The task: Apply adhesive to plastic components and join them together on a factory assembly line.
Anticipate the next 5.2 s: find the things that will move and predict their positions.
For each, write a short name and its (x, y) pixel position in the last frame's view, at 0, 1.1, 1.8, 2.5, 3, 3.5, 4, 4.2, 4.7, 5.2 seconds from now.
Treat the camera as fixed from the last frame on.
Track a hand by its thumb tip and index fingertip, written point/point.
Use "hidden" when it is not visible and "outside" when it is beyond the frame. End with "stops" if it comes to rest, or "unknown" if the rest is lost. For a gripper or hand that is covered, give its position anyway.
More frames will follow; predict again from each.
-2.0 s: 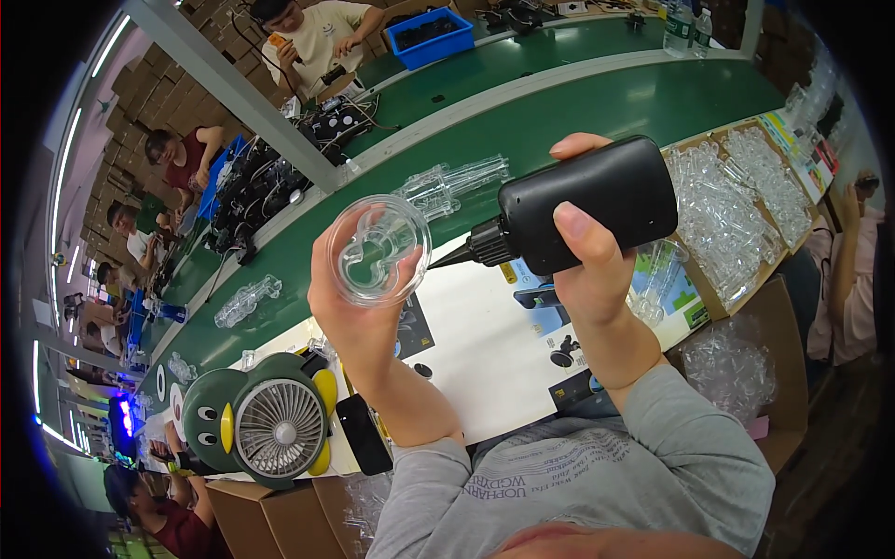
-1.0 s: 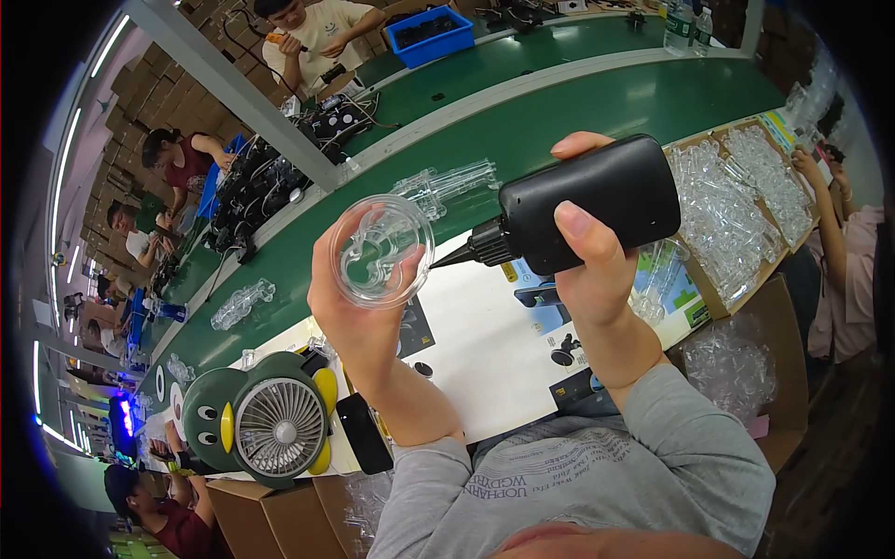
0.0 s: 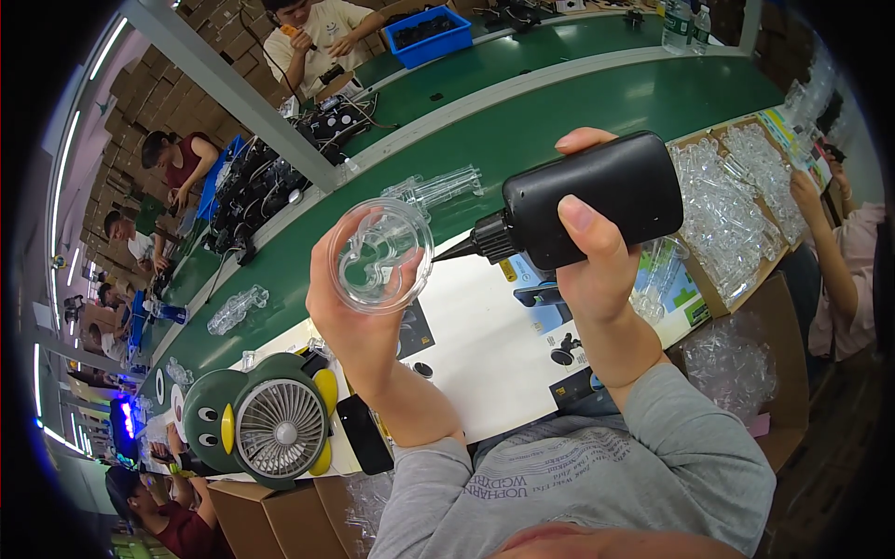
black glue bottle: (585, 201) (594, 187) (596, 187) (596, 190) (599, 195) (602, 197) (601, 196) (601, 196) (601, 197) (597, 202)
clear plastic assembly with round rim: (381, 256) (391, 265) (388, 263) (391, 265) (397, 285) (409, 302) (421, 311) (423, 312) (435, 313) (443, 311)
right hand: (562, 202)/(572, 138) (575, 191)/(580, 130) (578, 189)/(582, 128) (577, 195)/(579, 133) (581, 195)/(585, 134) (588, 196)/(589, 135) (581, 204)/(591, 134) (580, 204)/(590, 134) (579, 205)/(590, 137) (575, 211)/(580, 143)

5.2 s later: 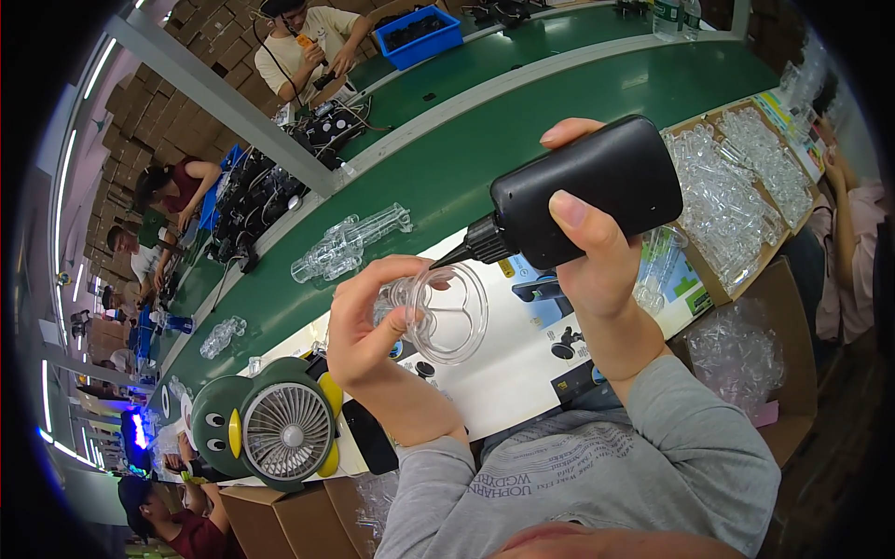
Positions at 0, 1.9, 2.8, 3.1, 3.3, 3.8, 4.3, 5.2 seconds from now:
black glue bottle: (578, 194) (565, 220) (570, 199) (490, 175) (413, 244) (427, 284) (418, 290) hidden
clear plastic assembly with round rim: (434, 310) (436, 300) (428, 287) (295, 256) (270, 275) (305, 253) (332, 237) (407, 215)
left hand: (419, 316)/(422, 265) (428, 300)/(428, 257) (415, 288)/(415, 250) (270, 264)/(261, 240) (247, 280)/(235, 260) (283, 259)/(270, 232) (309, 241)/(297, 211) (379, 231)/(356, 196)
right hand: (554, 205)/(558, 135) (541, 241)/(532, 165) (551, 201)/(565, 129) (447, 198)/(461, 143) (414, 248)/(390, 230) (440, 278)/(416, 283) (424, 267)/(393, 212) (411, 287)/(394, 208)

